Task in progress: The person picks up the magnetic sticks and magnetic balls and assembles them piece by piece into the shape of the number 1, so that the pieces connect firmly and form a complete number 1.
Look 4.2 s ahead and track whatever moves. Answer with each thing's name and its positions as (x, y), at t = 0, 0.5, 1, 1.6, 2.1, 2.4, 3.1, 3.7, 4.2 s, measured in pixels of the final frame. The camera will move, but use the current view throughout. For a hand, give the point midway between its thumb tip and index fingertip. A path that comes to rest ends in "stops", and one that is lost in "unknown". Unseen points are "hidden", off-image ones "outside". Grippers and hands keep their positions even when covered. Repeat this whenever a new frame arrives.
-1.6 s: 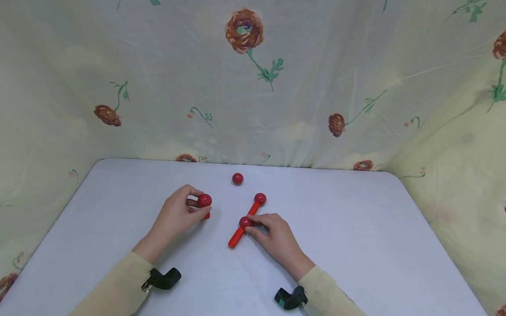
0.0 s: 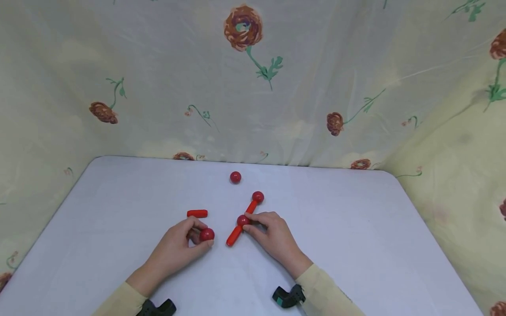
red magnetic ball: (207, 234) (210, 241) (212, 243) (216, 246) (219, 246) (222, 248) stops
left hand: (218, 232) (221, 237) (223, 239) (228, 242) (230, 242) (233, 244) stops

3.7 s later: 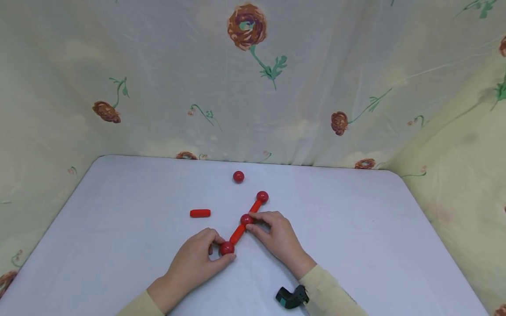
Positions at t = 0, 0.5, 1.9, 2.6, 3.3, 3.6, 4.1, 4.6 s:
left hand: (237, 245) (238, 246) (219, 210) (215, 199) (211, 211) (211, 211) (211, 213) (209, 220)

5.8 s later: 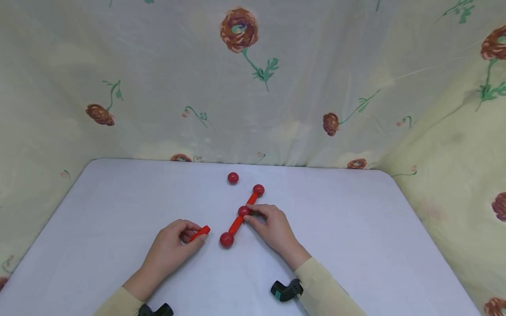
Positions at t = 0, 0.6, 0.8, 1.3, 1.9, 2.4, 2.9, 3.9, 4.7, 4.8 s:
red magnetic stick: (200, 233) (205, 240) (204, 240) (208, 247) (214, 252) stops
left hand: (211, 230) (215, 236) (216, 237) (220, 242) (224, 246) stops

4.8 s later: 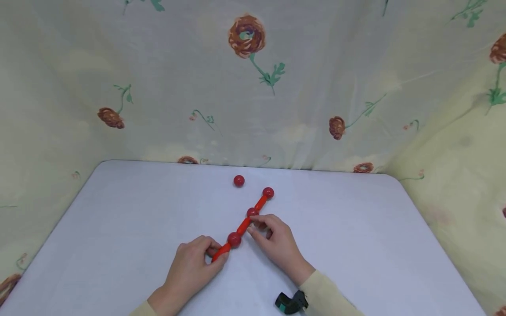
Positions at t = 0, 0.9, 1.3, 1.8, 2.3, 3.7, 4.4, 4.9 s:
red magnetic ball: (239, 181) (239, 181) (239, 181) (239, 181) (239, 181) (214, 189) (197, 210) (196, 231)
left hand: (231, 247) (232, 247) (225, 222) (234, 190) (241, 179) (228, 189) (211, 207) (209, 225)
right hand: (254, 221) (240, 235) stops

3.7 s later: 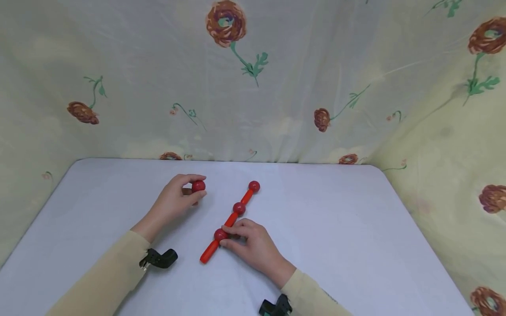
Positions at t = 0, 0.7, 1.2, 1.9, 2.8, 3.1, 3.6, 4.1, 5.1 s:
red magnetic stick: (210, 252) (210, 252) (210, 252) (210, 252) (210, 252) (210, 252) (210, 252) (210, 252) (219, 263)
red magnetic ball: (198, 186) (181, 208) (180, 230) (184, 244) (192, 264) (196, 266) (198, 269) (199, 270) (215, 285)
red chain of magnetic balls and sticks: (239, 208) (239, 208) (239, 209) (240, 208) (240, 208) (240, 208) (239, 208) (240, 209) (227, 211)
left hand: (213, 185) (196, 205) (194, 223) (198, 237) (204, 259) (207, 261) (209, 263) (209, 263) (224, 278)
right hand: (229, 230) (229, 230) (229, 230) (230, 230) (229, 230) (229, 230) (229, 230) (234, 223) (236, 206)

